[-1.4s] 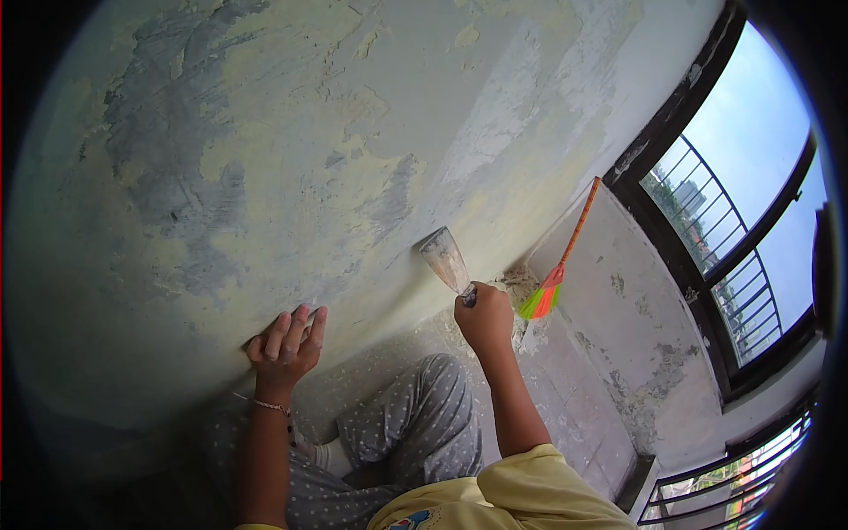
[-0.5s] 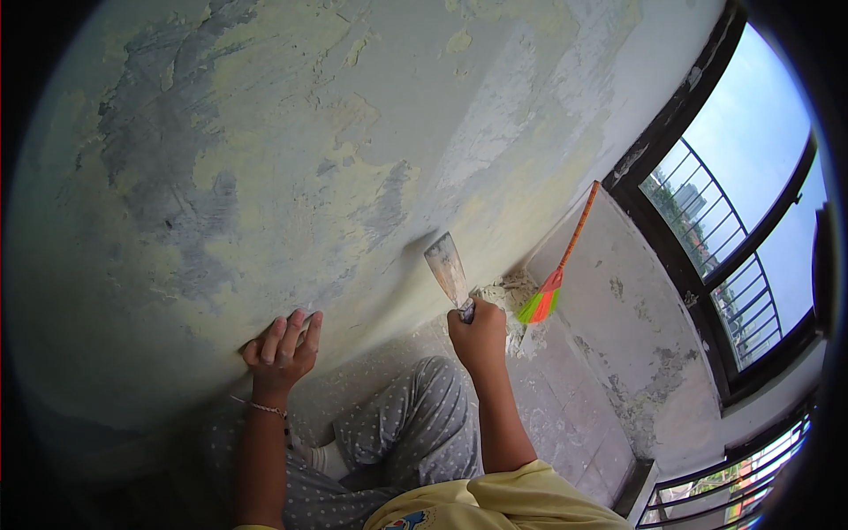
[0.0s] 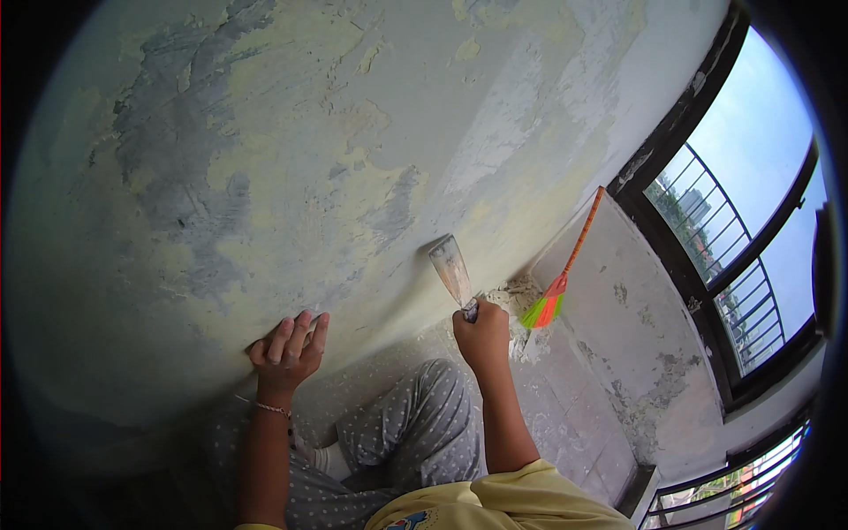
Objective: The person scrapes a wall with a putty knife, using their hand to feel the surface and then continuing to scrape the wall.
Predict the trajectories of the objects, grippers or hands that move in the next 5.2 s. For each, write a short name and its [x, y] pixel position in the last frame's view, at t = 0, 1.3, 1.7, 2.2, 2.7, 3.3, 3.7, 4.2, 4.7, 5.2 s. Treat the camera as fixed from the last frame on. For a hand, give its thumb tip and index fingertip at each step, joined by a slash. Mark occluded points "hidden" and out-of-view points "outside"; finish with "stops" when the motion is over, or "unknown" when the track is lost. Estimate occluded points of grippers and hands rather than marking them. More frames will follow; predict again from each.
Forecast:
metal putty knife: [460, 289] [466, 263] [473, 306] [468, 296] [459, 277] [463, 289] [459, 286] [456, 310] [472, 265] [459, 378]
right hand: [463, 307]/[468, 314] [471, 287]/[473, 292] [478, 325]/[482, 330] [473, 313]/[476, 318] [465, 301]/[469, 307] [467, 309]/[470, 314] [467, 304]/[469, 310] [465, 327]/[469, 332] [476, 289]/[479, 291] [466, 400]/[467, 401]

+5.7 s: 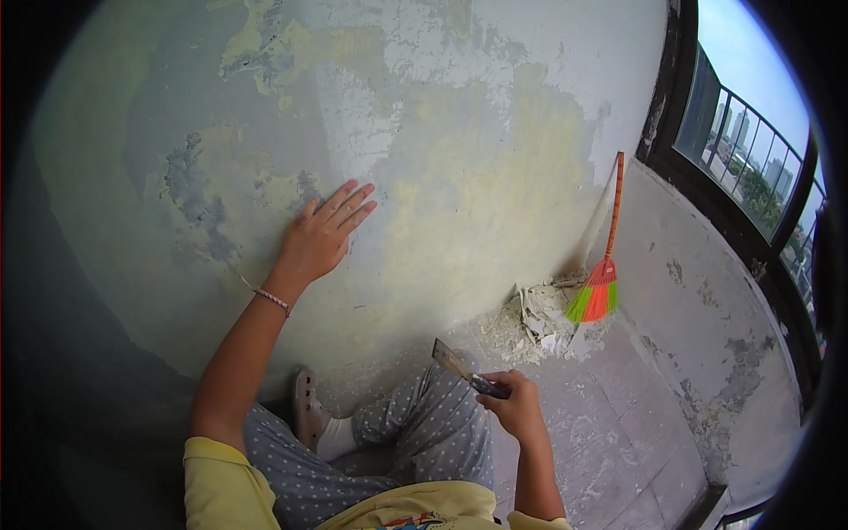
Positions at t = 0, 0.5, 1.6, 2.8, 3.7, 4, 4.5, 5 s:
metal putty knife: [470, 376] [554, 327] [476, 174] [487, 179] [449, 171] [448, 166] [482, 188] [452, 174]
left hand: [343, 235]/[372, 203] [310, 87]/[357, 48] [276, 40]/[326, 11] unknown
right hand: [482, 395]/[489, 379] [580, 296]/[574, 299] [559, 193]/[521, 195] [554, 193]/[519, 201] [533, 175]/[502, 190] [528, 173]/[497, 188] [545, 189]/[517, 204] [523, 179]/[496, 197]

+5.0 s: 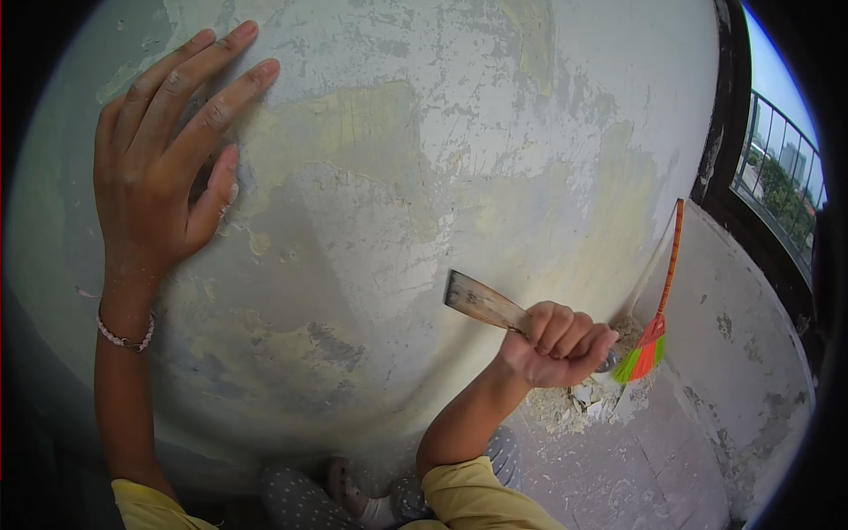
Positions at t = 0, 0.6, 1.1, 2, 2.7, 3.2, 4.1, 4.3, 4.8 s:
metal putty knife: [522, 321] [559, 348] [511, 327] [553, 355] [539, 346] [468, 326] [527, 357] [504, 343] [532, 355]
left hand: [201, 136]/[257, 73] [197, 129]/[255, 69] [198, 130]/[256, 70] [190, 133]/[245, 70] [192, 129]/[243, 70] [192, 129]/[242, 71] [198, 134]/[234, 69] stops
right hand: [617, 338]/[579, 358] [645, 360]/[603, 376] [609, 324]/[575, 350] [654, 371]/[608, 387] [629, 350]/[592, 370] [583, 328]/[546, 355] [610, 363]/[572, 383] [602, 358]/[566, 379] [610, 369]/[573, 388]

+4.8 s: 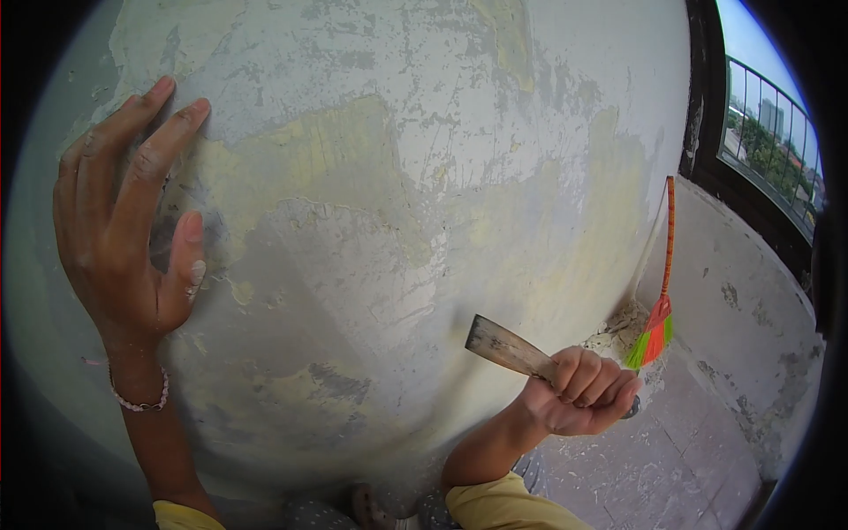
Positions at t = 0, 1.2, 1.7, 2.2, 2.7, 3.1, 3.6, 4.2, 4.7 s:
metal putty knife: [545, 366] [486, 361] [574, 311] [554, 297] [540, 294] [579, 305] [588, 306] [603, 303] [543, 294]
right hand: [627, 370]/[591, 393] [590, 333]/[563, 369] [681, 324]/[632, 348] [663, 313]/[617, 337] [654, 286]/[612, 323] [682, 321]/[632, 345] [673, 311]/[625, 341] [682, 299]/[640, 335] [662, 255]/[624, 312]

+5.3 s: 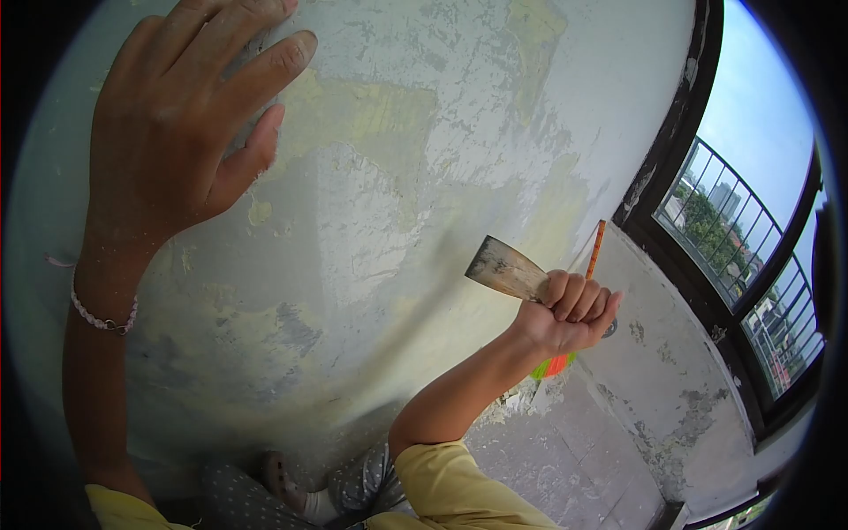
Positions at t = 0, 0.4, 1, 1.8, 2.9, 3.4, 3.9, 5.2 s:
metal putty knife: [542, 288] [522, 278] [487, 280] [540, 287] [534, 278] [488, 271] [481, 290] [487, 282]
right hand: [609, 275]/[573, 308] [615, 283]/[575, 315] [577, 259]/[540, 300] [610, 278]/[573, 308] [600, 280]/[565, 306] [579, 259]/[545, 292] [578, 279]/[538, 312] [583, 280]/[545, 308]

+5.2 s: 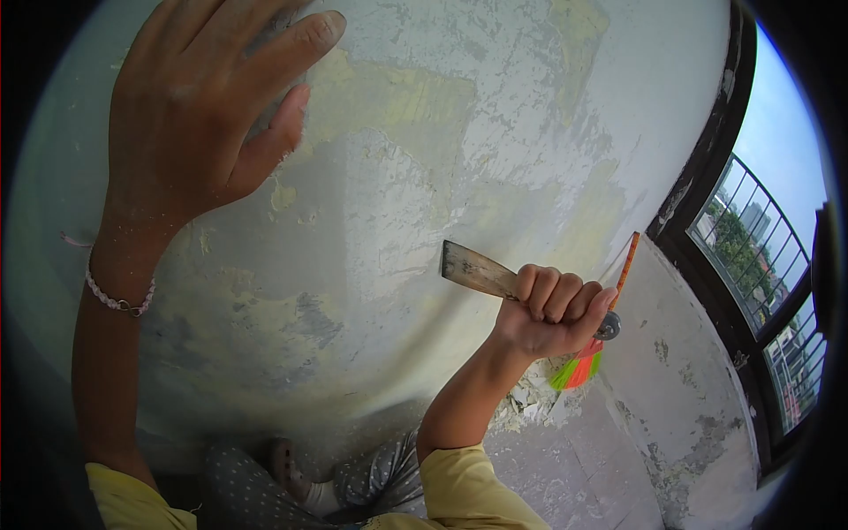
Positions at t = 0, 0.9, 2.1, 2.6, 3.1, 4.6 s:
metal putty knife: [518, 288] [562, 300] [517, 278] [538, 297] [490, 276] [517, 304]
left hand: [270, 70]/[335, 19] [282, 63]/[338, 18] [285, 85]/[342, 34] [292, 91]/[353, 34] [292, 103]/[353, 40] [294, 123]/[360, 46]
right hand: [618, 293]/[576, 320] [632, 309]/[592, 331] [612, 280]/[573, 310] [624, 301]/[583, 327] [595, 272]/[559, 305] [610, 300]/[570, 328]

